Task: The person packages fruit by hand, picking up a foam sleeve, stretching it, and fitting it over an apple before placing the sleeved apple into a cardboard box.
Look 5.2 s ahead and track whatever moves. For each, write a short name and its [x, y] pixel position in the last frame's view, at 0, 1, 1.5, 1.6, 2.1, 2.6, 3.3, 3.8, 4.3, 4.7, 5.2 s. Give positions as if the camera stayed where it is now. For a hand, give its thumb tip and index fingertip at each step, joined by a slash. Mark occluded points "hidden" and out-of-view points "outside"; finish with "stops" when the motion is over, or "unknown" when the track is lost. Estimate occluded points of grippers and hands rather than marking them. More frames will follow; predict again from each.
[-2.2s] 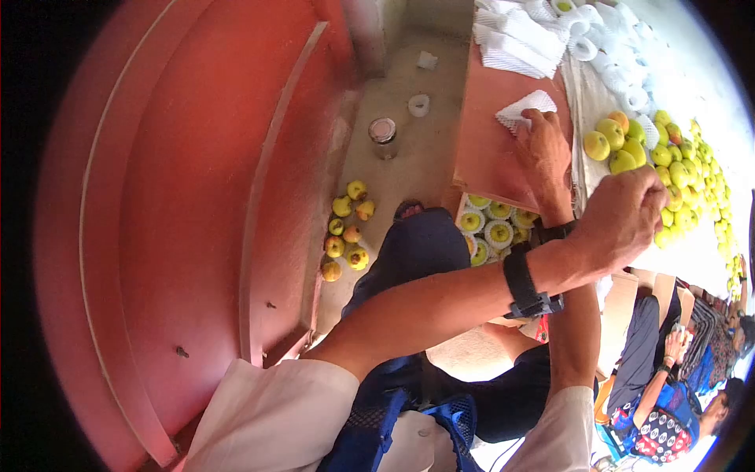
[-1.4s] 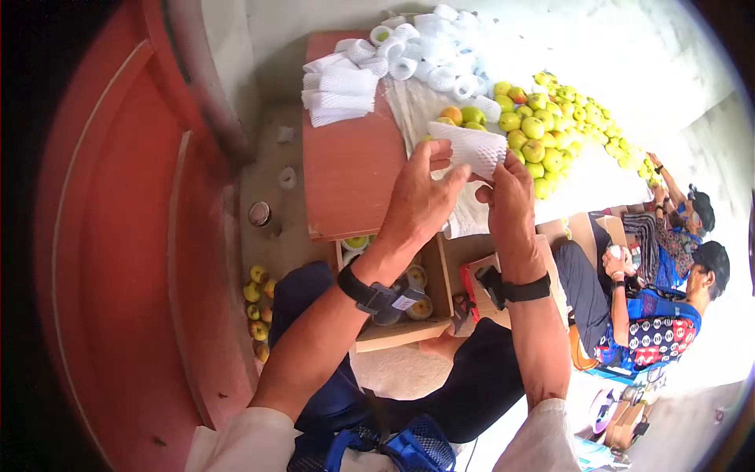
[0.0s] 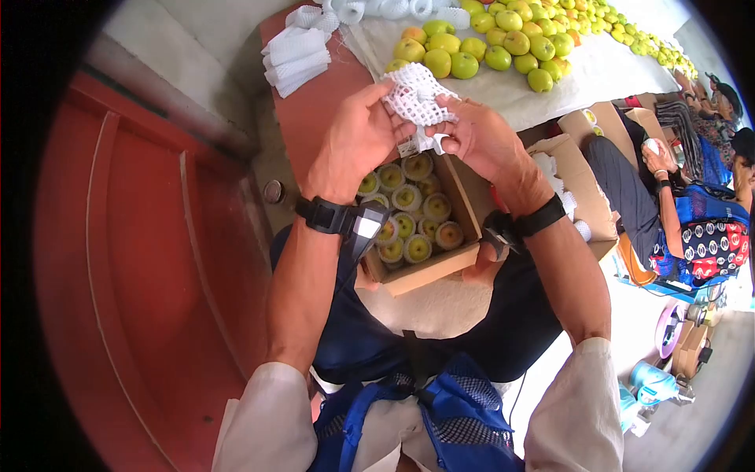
white foam net sleeve: [418, 94] [415, 101] [420, 77] [419, 81] [415, 90] [422, 94] [378, 94] [373, 103] [393, 102] [409, 105] [432, 120]
left hand: [388, 82]/[409, 77] [381, 77]/[403, 71] [379, 77]/[399, 63] [389, 88]/[404, 65] [380, 90]/[398, 76] [395, 89]/[395, 89] [379, 91]/[380, 80] [371, 83]/[380, 69] [368, 102]/[368, 74] [393, 105]/[393, 81] [384, 99]/[411, 100]
right hand: [446, 100]/[427, 104] [454, 89]/[430, 87] [470, 76]/[445, 72] [470, 80]/[454, 73] [450, 91]/[429, 75] [447, 91]/[438, 80] [407, 124]/[400, 90] [407, 123]/[400, 94] [409, 110]/[408, 96] [446, 79]/[419, 79] [447, 78]/[424, 73]

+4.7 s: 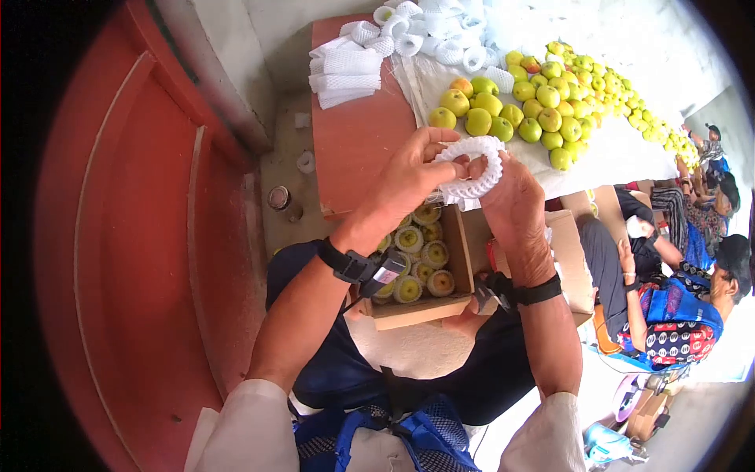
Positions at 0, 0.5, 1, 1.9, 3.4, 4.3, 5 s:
white foam net sleeve: [468, 169] [486, 190] [398, 109] [341, 89] [358, 98] [429, 112] [503, 182]
yellow-green apple: [442, 119] [442, 119] [442, 119] [428, 123] hidden [403, 159] [403, 159]
left hand: [458, 167]/[458, 140] [454, 159]/[473, 165] [373, 100]/[393, 92] [307, 88]/[325, 73] [328, 98]/[346, 84] [390, 103]/[410, 88] [478, 161]/[510, 159]
right hand: [508, 156]/[483, 147] [509, 156]/[489, 143] [493, 127]/[487, 122] [444, 113]/[424, 126] [387, 164]/[391, 152] [462, 116]/[431, 117] [549, 152]/[501, 150]

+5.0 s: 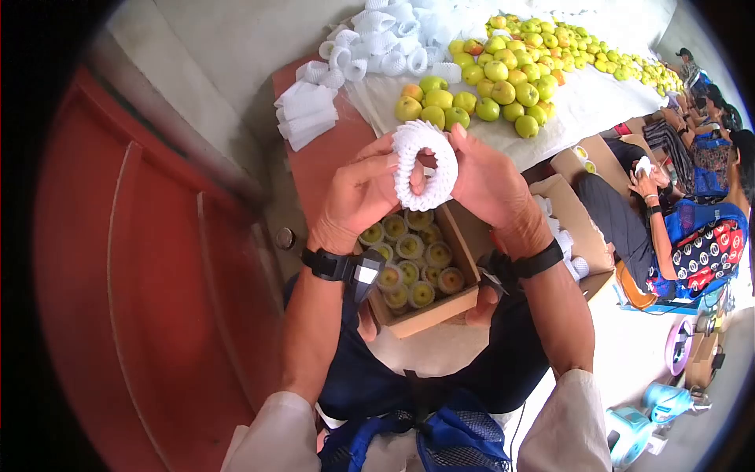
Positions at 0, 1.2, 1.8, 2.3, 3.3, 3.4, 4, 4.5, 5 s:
white foam net sleeve: [423, 165] [363, 168] [365, 173] [374, 161] [386, 155] [392, 152] [408, 145] [415, 146] [404, 135]
yellow-green apple: [366, 175] [366, 175] [366, 172] [374, 159] [384, 152] [390, 149] [405, 142] [414, 144] [403, 134]
left hand: [388, 156]/[424, 143] [343, 156]/[350, 158] [344, 163]/[345, 168] [347, 152]/[356, 158] [356, 150]/[372, 149] [361, 148]/[376, 147] [374, 144]/[390, 144] [374, 135]/[386, 141] [369, 122]/[382, 130]
right hand: [459, 122]/[417, 138] [379, 153]/[378, 157] [376, 155]/[382, 159] [388, 141]/[390, 145] [408, 125]/[400, 130] [419, 119]/[407, 124] [439, 104]/[427, 110] [441, 120]/[424, 120] [439, 113]/[433, 118]

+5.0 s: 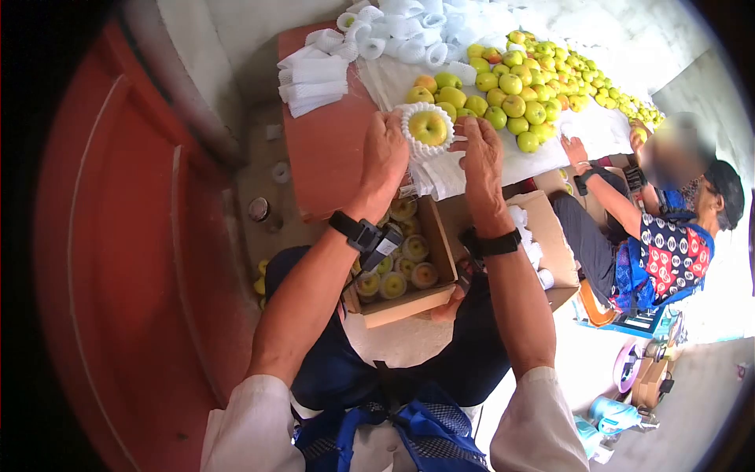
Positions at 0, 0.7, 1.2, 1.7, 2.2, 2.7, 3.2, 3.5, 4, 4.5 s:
white foam net sleeve: [427, 130] [433, 158] [407, 242] [396, 258] [390, 266] [390, 262] hidden hidden hidden hidden
yellow-green apple: [427, 129] [436, 162] [416, 240] [399, 257] [391, 266] [391, 263] hidden hidden hidden hidden
left hand: [397, 109]/[403, 119] [428, 132]/[412, 141] [406, 128]/[396, 156] unknown
right hand: [469, 117]/[458, 120] [411, 177]/[434, 133] [412, 249]/[412, 213] unknown

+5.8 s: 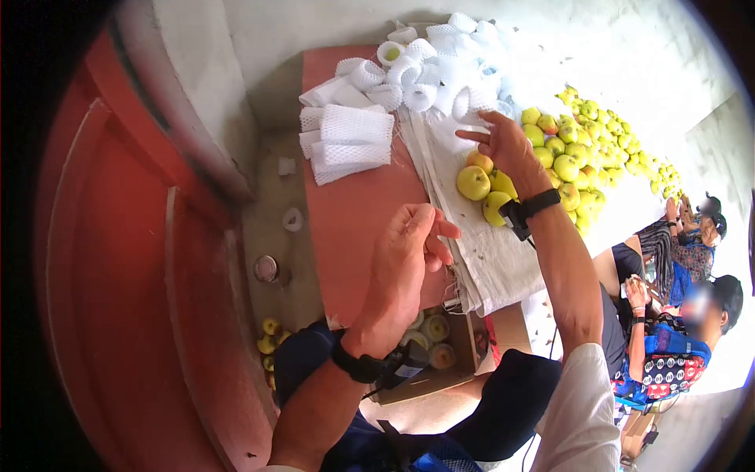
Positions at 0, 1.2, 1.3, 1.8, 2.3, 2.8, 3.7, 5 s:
white foam net sleeve: [467, 104] [408, 197] [406, 192] [401, 178] [400, 175] [381, 165] [391, 170] [473, 233]
yellow apple with brown blemishes: [473, 183] [473, 183] [473, 183] [469, 183] [481, 221] [495, 228] [452, 273] [464, 278]
left hand: [428, 209]/[440, 218] [402, 189]/[410, 173] [402, 185]/[409, 170] [391, 176]/[398, 160] [388, 172]/[400, 157] [377, 170]/[394, 156] [390, 168]/[403, 154] [469, 239]/[476, 214]
right hand: [480, 132]/[473, 115] [506, 221]/[496, 219] [507, 206]/[504, 198] [476, 192]/[476, 172] [508, 228]/[486, 209] [506, 234]/[496, 213] [462, 270]/[454, 249] [510, 254]/[493, 240]

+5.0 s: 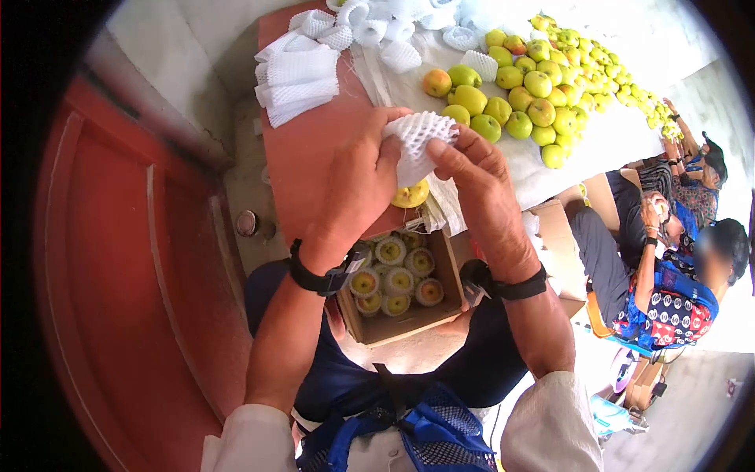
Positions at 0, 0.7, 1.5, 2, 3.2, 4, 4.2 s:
white foam net sleeve: [420, 144] [437, 168] [435, 162] [423, 186] [408, 187] [417, 174] [421, 167]
yellow apple with brown blemishes: [408, 189] [408, 189] [408, 189] [408, 189] [408, 185] [417, 171] [419, 164]
left hand: [399, 140]/[404, 115] [397, 123]/[427, 134] [399, 136]/[423, 138] [395, 155]/[414, 162] [381, 157]/[382, 169] [381, 152]/[397, 157] [385, 147]/[404, 149]
right hand: [436, 143]/[422, 137] [473, 138]/[441, 118] [477, 137]/[440, 138] [451, 168]/[435, 167] [432, 159]/[428, 163] [446, 137]/[439, 142] [457, 130]/[445, 135]

